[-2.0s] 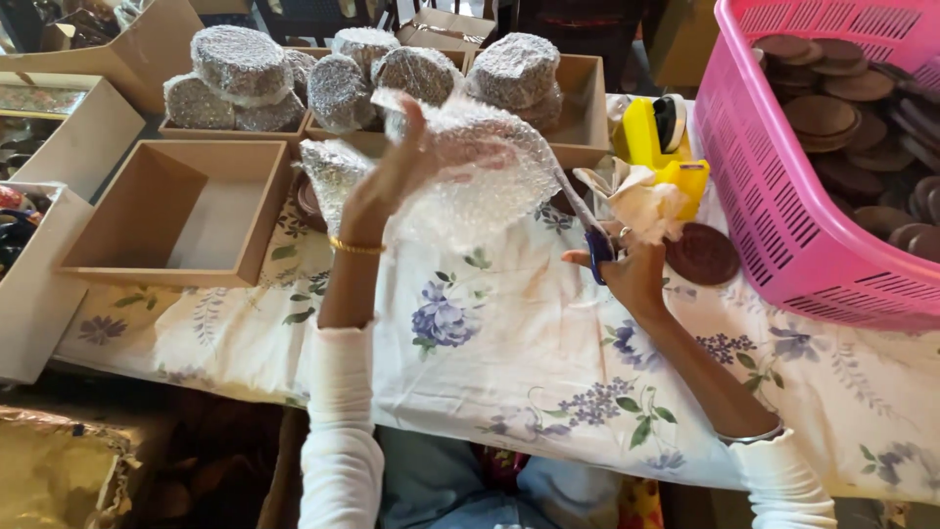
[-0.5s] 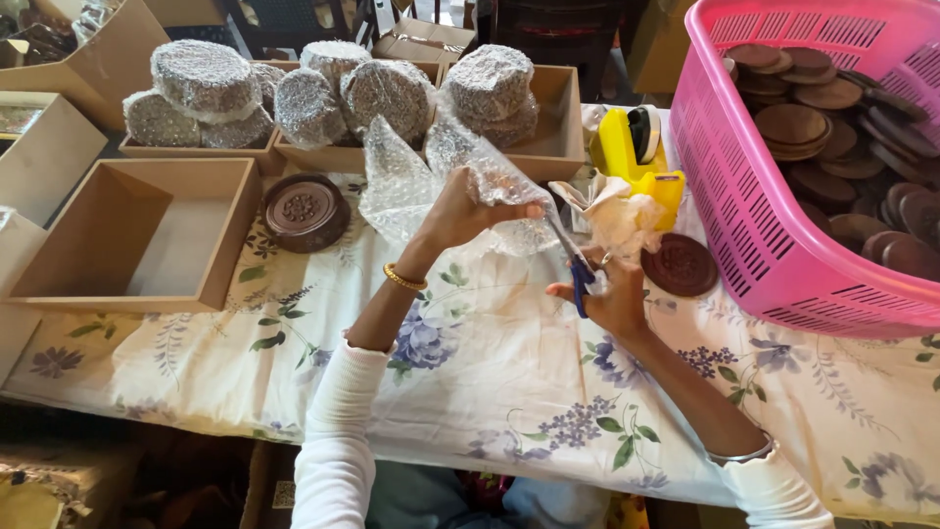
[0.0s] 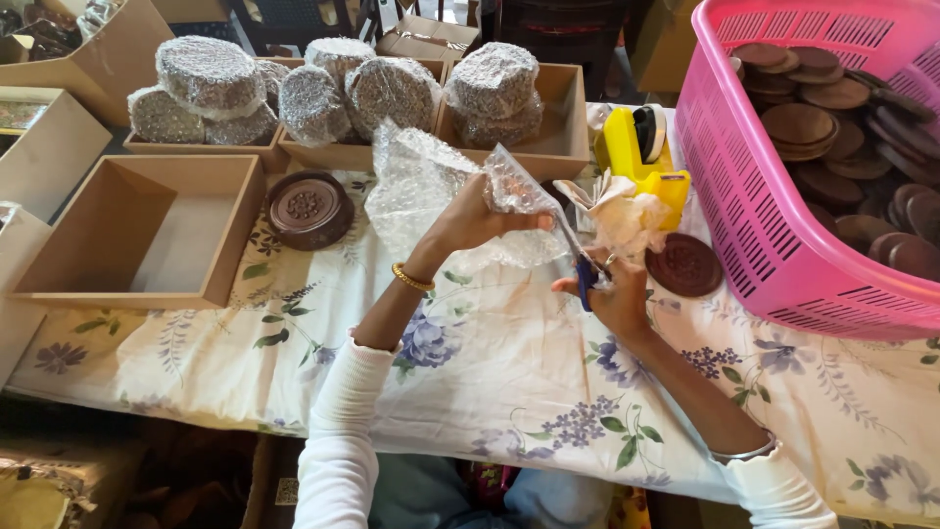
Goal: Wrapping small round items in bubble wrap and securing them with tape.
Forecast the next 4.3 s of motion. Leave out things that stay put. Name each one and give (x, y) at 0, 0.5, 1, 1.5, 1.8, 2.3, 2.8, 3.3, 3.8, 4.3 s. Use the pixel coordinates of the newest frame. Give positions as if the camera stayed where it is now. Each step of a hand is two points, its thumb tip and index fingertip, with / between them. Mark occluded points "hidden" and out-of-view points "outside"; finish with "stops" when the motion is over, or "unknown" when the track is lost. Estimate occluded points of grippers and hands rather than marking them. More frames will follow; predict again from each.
clear bubble wrap sheet: (438, 188) (448, 195) (432, 197) (414, 198) (413, 205) (413, 215) (380, 159) (374, 210) (390, 217) (396, 211)
left hand: (547, 225)/(543, 199) (549, 252)/(550, 223) (531, 240)/(522, 183) (547, 223)/(551, 212) (547, 237)/(554, 222) (551, 260)/(559, 242) (536, 221)/(548, 205) (543, 220)/(549, 212) (556, 251)/(563, 245) (560, 258)/(567, 252)

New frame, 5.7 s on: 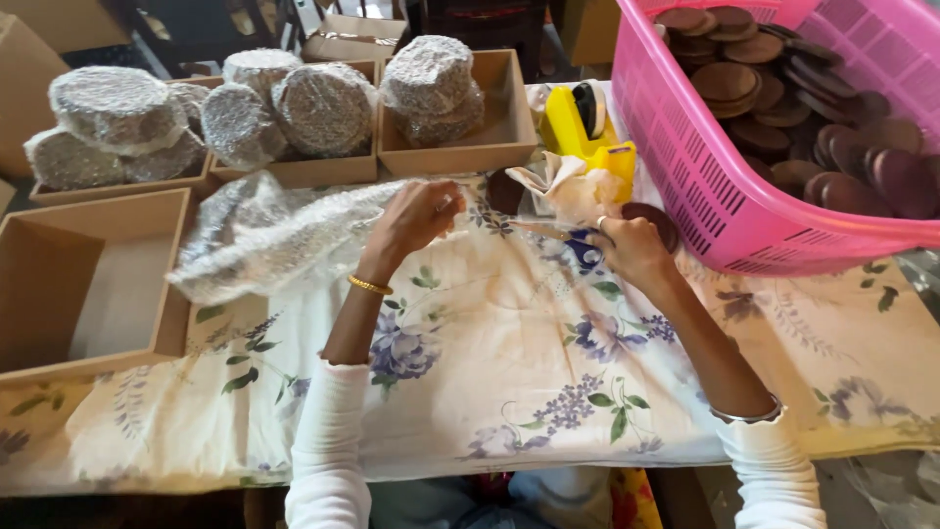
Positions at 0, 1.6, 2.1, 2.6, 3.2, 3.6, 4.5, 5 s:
clear bubble wrap sheet: (291, 238) (208, 194) (360, 245) (277, 156) (332, 189) (478, 115) (366, 122) (397, 85)
round carved wooden coaster set: (235, 242) (235, 242) (235, 242) (235, 242) (235, 242) (249, 241) (416, 252) (416, 252)
left hand: (458, 202)/(456, 208) (424, 161)/(442, 150) (386, 197)/(433, 184) (18, 117)/(20, 91) (491, 207)/(512, 195) (241, 158)/(223, 174) (339, 181)/(295, 179) (329, 143)/(328, 128)

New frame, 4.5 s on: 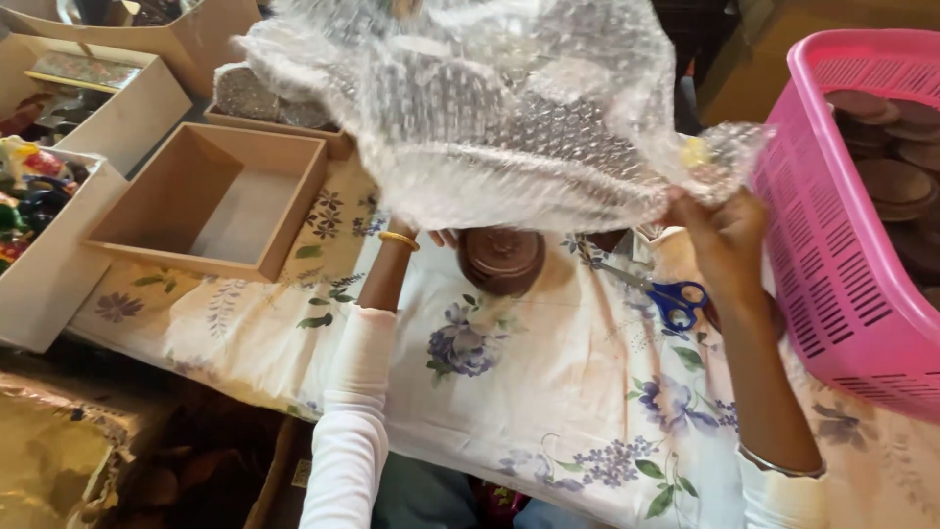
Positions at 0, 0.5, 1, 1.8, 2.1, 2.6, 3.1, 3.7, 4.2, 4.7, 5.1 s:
clear bubble wrap sheet: (507, 125) (547, 99) (525, 176) (511, 195) (534, 180) (510, 170) (507, 209) (500, 206) (525, 234) (506, 227) (484, 220)
left hand: (460, 171)/(420, 159) (475, 135)/(471, 122) (475, 134)/(504, 129) (435, 180)/(412, 122) (518, 217)/(503, 116) (483, 229)/(501, 196) (422, 291)/(427, 274) (508, 274)/(497, 180) (512, 279)/(496, 190) (535, 255)/(487, 193) (531, 311)/(534, 222)
right hand: (678, 192)/(689, 222) (637, 221)/(658, 203) (639, 227)/(642, 220) (593, 260)/(595, 286) (585, 266)/(629, 191) (573, 266)/(564, 221) (591, 309)/(588, 264) (553, 322)/(541, 229) (583, 255)/(574, 220) (581, 285)/(581, 209) (524, 273)/(521, 247)

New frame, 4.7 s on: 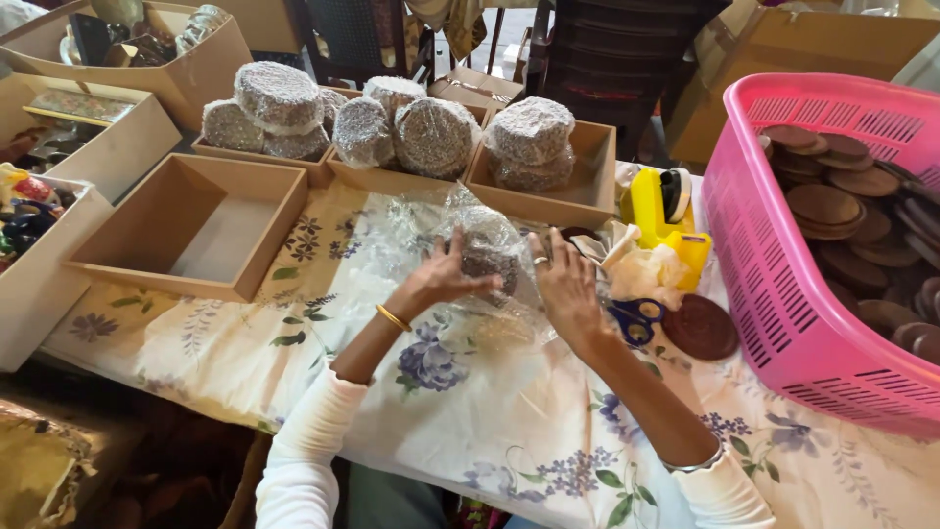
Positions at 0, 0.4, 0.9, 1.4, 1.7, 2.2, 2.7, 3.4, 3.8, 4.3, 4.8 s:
clear bubble wrap sheet: (473, 253) (452, 246) (471, 257) (481, 259) (481, 262) (480, 259) (495, 254) (480, 255) (505, 264) (501, 268) (500, 273)
round carved wooden coaster set: (482, 264) (479, 277) (490, 272) (489, 271) (486, 264) (480, 268) (480, 259) (488, 275) (503, 272) stops
left hand: (501, 278)/(456, 222) (501, 333)/(500, 248) (490, 299)/(463, 206) (492, 327)/(460, 216) (510, 285)/(448, 207) (511, 294)/(451, 218) (507, 287)/(469, 221) (514, 303)/(520, 257) (520, 290)/(489, 217) (471, 326)/(481, 217) (466, 326)/(474, 218)
right hand: (546, 307)/(542, 234) (490, 297)/(486, 271) (500, 330)/(523, 234) (504, 332)/(530, 233) (521, 252)/(536, 216) (514, 236)/(528, 237) (582, 231)/(590, 238) (448, 271)/(460, 234) (509, 324)/(546, 249) (512, 329)/(520, 242) (528, 335)/(553, 279)

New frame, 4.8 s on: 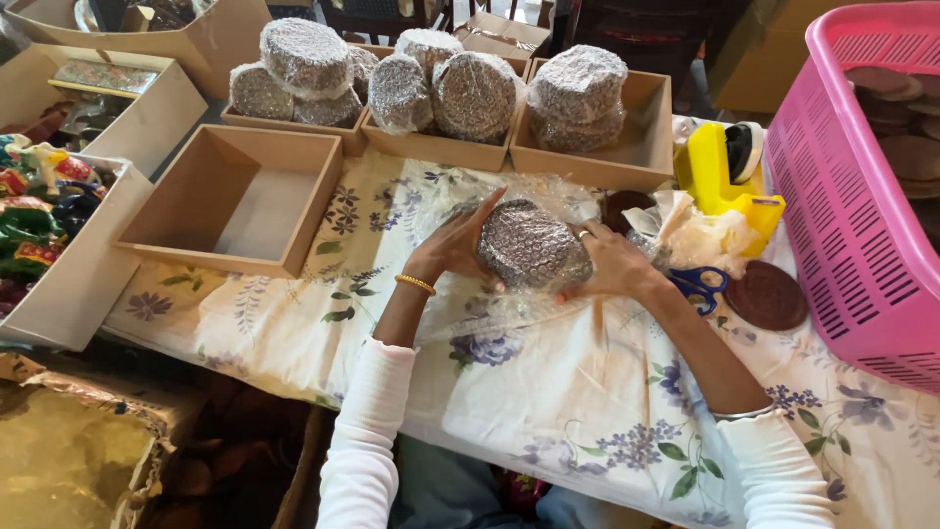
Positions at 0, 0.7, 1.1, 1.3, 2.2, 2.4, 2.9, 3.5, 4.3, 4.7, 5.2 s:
clear bubble wrap sheet: (529, 241) (530, 236) (524, 232) (524, 226) (536, 239) (538, 236) (543, 240) (561, 226) (553, 246) (566, 235) (568, 220)
round carved wooden coaster set: (532, 247) (526, 243) (526, 243) (526, 243) (538, 247) (540, 245) (549, 243) (575, 216) (576, 241) stops
left hand: (495, 297)/(501, 183) (499, 219)/(478, 209) (499, 198)/(488, 196) (507, 212)/(500, 189) (506, 292)/(500, 199) (509, 288)/(505, 198) (533, 273)/(506, 203) (523, 233)/(519, 215) (489, 206)/(492, 219) (499, 234)/(496, 219) (472, 189)/(464, 229)
right hand: (559, 306)/(584, 246) (554, 287)/(573, 213) (554, 281)/(573, 212) (556, 279)/(573, 210) (555, 293)/(585, 219) (551, 293)/(586, 218) (568, 283)/(592, 234) (604, 250)/(631, 189) (608, 235)/(624, 217) (658, 215)/(657, 191) (653, 196)/(679, 199)

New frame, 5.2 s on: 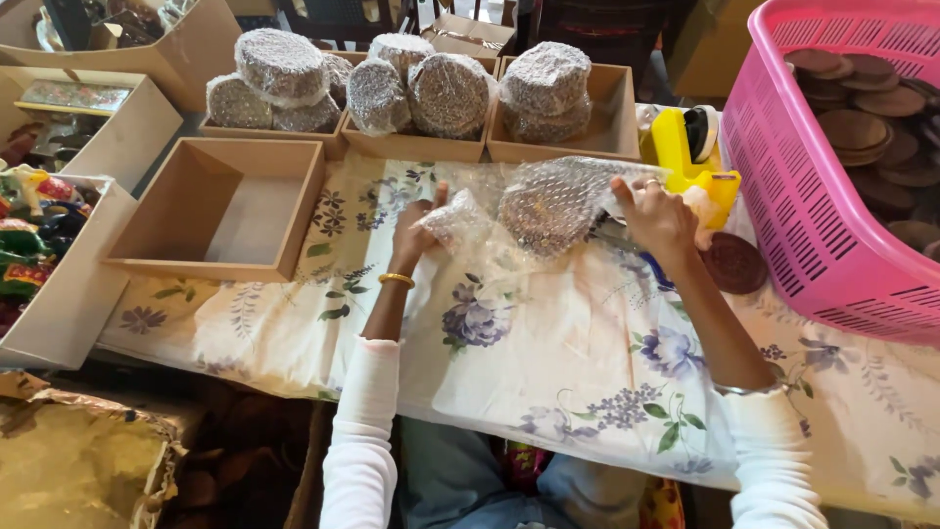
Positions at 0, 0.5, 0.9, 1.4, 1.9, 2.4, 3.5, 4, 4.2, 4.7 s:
clear bubble wrap sheet: (536, 210) (531, 219) (517, 206) (519, 222) (495, 217) (481, 215) (480, 203) (481, 217) (475, 225) (484, 219)
left hand: (443, 186)/(439, 226) (464, 190)/(465, 196) (452, 158)/(460, 155) (443, 168)/(446, 167) (467, 173)/(469, 167) (420, 168)/(423, 163) (424, 149)/(433, 132) (414, 139)/(444, 152) (429, 140)/(429, 136) (468, 160)/(475, 178)
right hand: (613, 181)/(638, 184) (579, 192)/(606, 190) (586, 178)/(612, 153) (574, 178)/(586, 147) (492, 265)/(503, 222) (503, 271)/(502, 231) (539, 223)/(557, 211) (559, 168)/(536, 175) (524, 167)/(538, 203) (489, 189)/(510, 175)

